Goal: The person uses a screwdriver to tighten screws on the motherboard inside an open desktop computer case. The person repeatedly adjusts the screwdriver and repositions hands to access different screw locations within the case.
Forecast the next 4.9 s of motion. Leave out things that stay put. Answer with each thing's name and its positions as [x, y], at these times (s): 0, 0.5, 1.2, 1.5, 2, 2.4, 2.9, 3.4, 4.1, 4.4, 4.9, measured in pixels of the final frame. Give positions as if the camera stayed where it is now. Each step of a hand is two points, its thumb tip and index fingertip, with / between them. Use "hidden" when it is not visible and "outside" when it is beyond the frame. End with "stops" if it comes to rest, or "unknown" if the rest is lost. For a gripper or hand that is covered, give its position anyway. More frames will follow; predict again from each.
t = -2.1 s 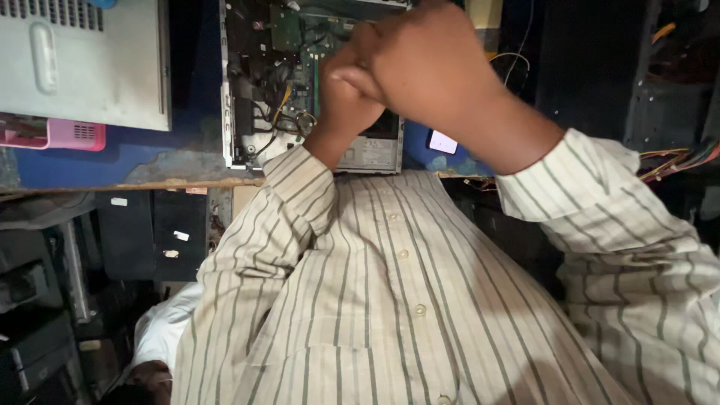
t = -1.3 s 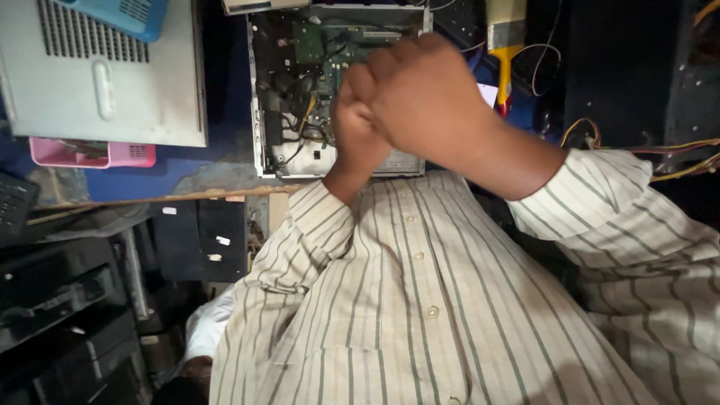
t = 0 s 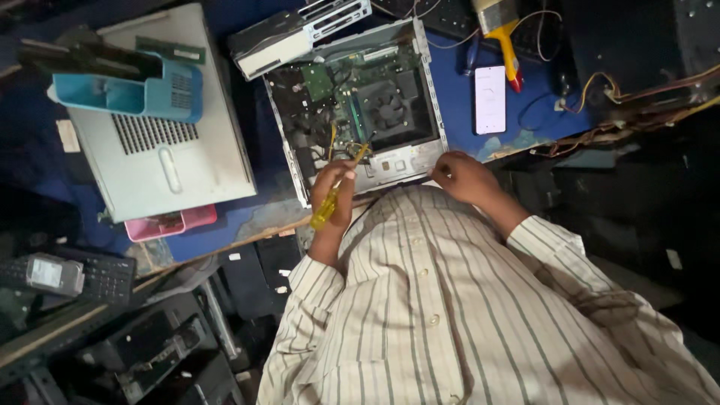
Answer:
yellow-handled screwdriver: [334, 197] [291, 186] [300, 150] [298, 148] [309, 137] [342, 79] hidden hidden hidden hidden hidden
left hand: [350, 174]/[351, 168] [296, 163]/[317, 171] [311, 123]/[326, 139] [307, 120]/[320, 144] [332, 108]/[330, 130] [366, 77]/[361, 73] [382, 104]/[390, 83] [366, 76]/[352, 56] [410, 96]/[402, 60] [411, 99]/[385, 56] [400, 102]/[399, 84]
right hand: [432, 174]/[442, 174] [431, 174]/[437, 172] [429, 173]/[436, 170] [429, 173]/[436, 170] [427, 170]/[433, 168] [365, 129]/[348, 80] [305, 133]/[325, 131] [300, 49]/[306, 51] [314, 82]/[333, 96] [354, 18]/[366, 33] [336, 133]/[359, 125]

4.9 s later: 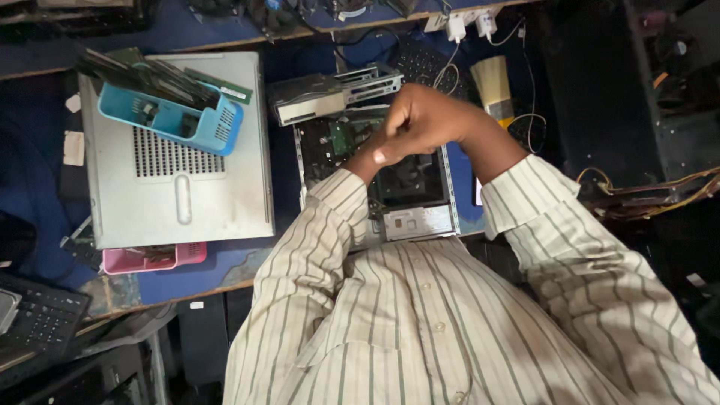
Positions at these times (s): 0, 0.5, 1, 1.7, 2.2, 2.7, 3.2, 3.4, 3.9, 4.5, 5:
left hand: [425, 150]/[426, 136] [437, 136]/[425, 122] [433, 137]/[433, 124] [424, 127]/[418, 110] [431, 121]/[422, 104] [426, 134]/[423, 112] [447, 142]/[435, 106] [445, 137]/[436, 113] [437, 141]/[425, 112] [429, 124]/[418, 106] [431, 134]/[418, 121]
right hand: [390, 149]/[408, 147] [398, 77]/[413, 108] [381, 133]/[405, 137] [373, 133]/[373, 132] [396, 66]/[397, 82] [378, 146]/[384, 140] [417, 77]/[419, 87] [400, 110]/[402, 114] [391, 111]/[400, 128] [392, 119]/[393, 113] [406, 117]/[432, 116]

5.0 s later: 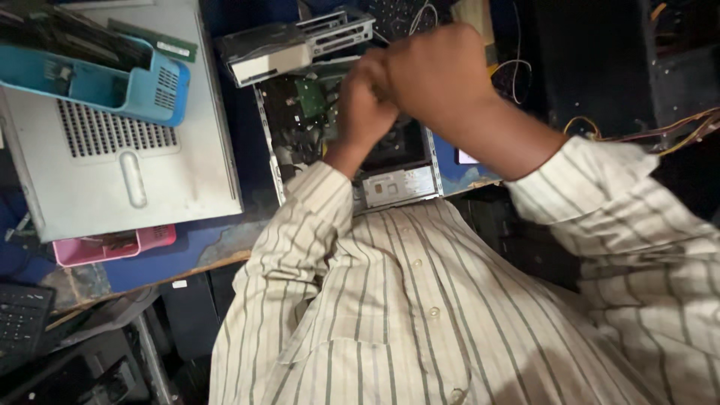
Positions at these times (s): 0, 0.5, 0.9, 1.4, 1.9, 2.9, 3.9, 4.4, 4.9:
yellow-handled screwdriver: hidden hidden hidden hidden hidden [377, 61] hidden hidden [395, 56]
left hand: [411, 89]/[395, 74] [403, 71]/[396, 64] [386, 52]/[379, 49] [406, 67]/[398, 67] [420, 64]/[409, 50] [402, 53]/[398, 56] [396, 51]/[391, 53] [394, 47]/[393, 46] [395, 80]/[387, 51]
right hand: [380, 71]/[411, 67] [391, 84]/[377, 63] [360, 75]/[385, 58] [395, 83]/[382, 60] [382, 56]/[402, 50] [380, 83]/[386, 59] [397, 74]/[392, 54] [396, 72]/[396, 44] [402, 74]/[399, 41]

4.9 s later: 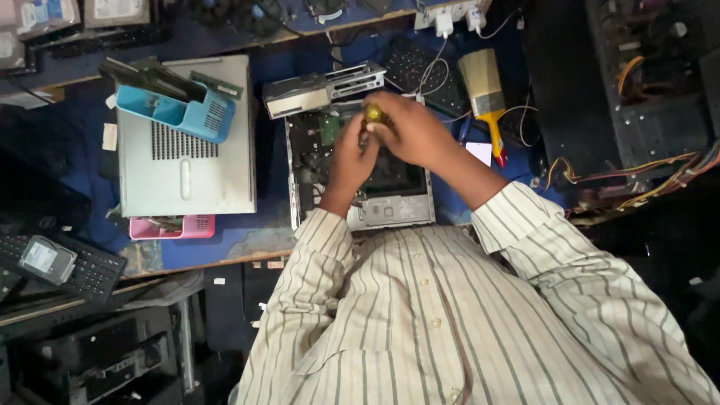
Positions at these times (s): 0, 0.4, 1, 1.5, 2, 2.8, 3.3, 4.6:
yellow-handled screwdriver: [372, 115] [393, 113] [396, 116] [395, 120] [399, 126] [397, 110] [389, 119] [386, 117]
left hand: [377, 132]/[371, 110] [394, 131]/[391, 114] [394, 133]/[394, 114] [395, 136]/[396, 115] [403, 141]/[407, 128] [404, 124]/[400, 112] [400, 127]/[395, 116] [390, 127]/[389, 122]
right hand: [373, 129]/[368, 104] [391, 126]/[390, 97] [396, 126]/[395, 99] [392, 134]/[396, 108] [391, 141]/[394, 112] [385, 123]/[410, 104] [396, 130]/[394, 113] [385, 131]/[399, 108]

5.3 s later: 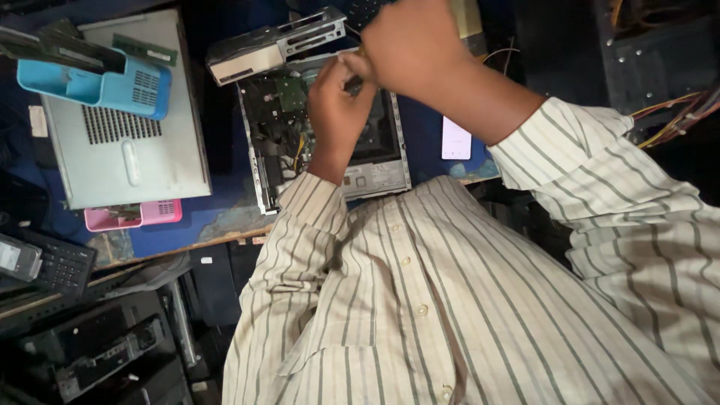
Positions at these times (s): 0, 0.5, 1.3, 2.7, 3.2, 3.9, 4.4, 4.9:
yellow-handled screwdriver: [362, 58] [365, 65] [364, 61] [363, 67] [370, 67] [352, 70] [358, 66] [365, 63]
left hand: [373, 69]/[363, 60] [372, 78]/[369, 62] [371, 74]/[363, 44] [370, 72]/[354, 41] [378, 80]/[372, 69] [382, 83]/[376, 72] [392, 75]/[381, 59] [377, 76]/[373, 59]
right hand: [350, 65]/[392, 55] [360, 67]/[376, 51] [371, 58]/[375, 47] [363, 78]/[364, 50] [343, 81]/[387, 64] [336, 84]/[369, 66] [360, 76]/[369, 56] [369, 85]/[359, 56]

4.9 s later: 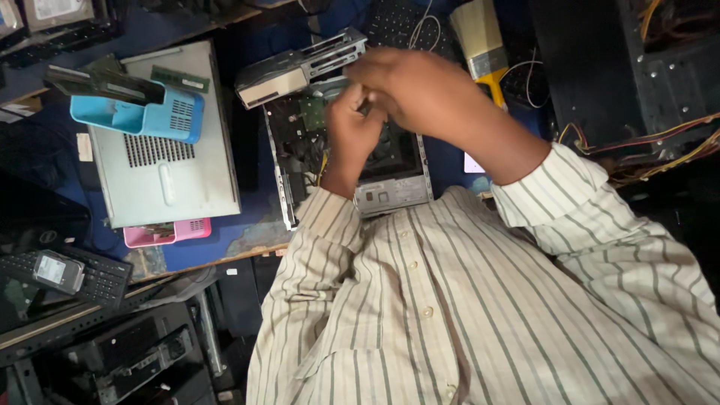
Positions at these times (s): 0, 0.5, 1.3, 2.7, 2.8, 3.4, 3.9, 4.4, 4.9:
yellow-handled screwdriver: [374, 83] [380, 80] [371, 92] [378, 84] [379, 85] [379, 71] [386, 67] [377, 73] [367, 76]
left hand: [386, 95]/[382, 79] [389, 97]/[381, 89] [378, 102]/[365, 76] [385, 100]/[375, 74] [384, 98]/[376, 73] [381, 88]/[372, 68] [391, 96]/[379, 74] [388, 91]/[374, 70] [382, 88]/[372, 66]
right hand: [377, 104]/[367, 78] [360, 94]/[392, 78] [382, 103]/[365, 73] [366, 106]/[380, 78] [374, 102]/[373, 77] [373, 92]/[381, 65] [365, 81]/[395, 57] [366, 81]/[380, 61] [377, 81]/[368, 64]

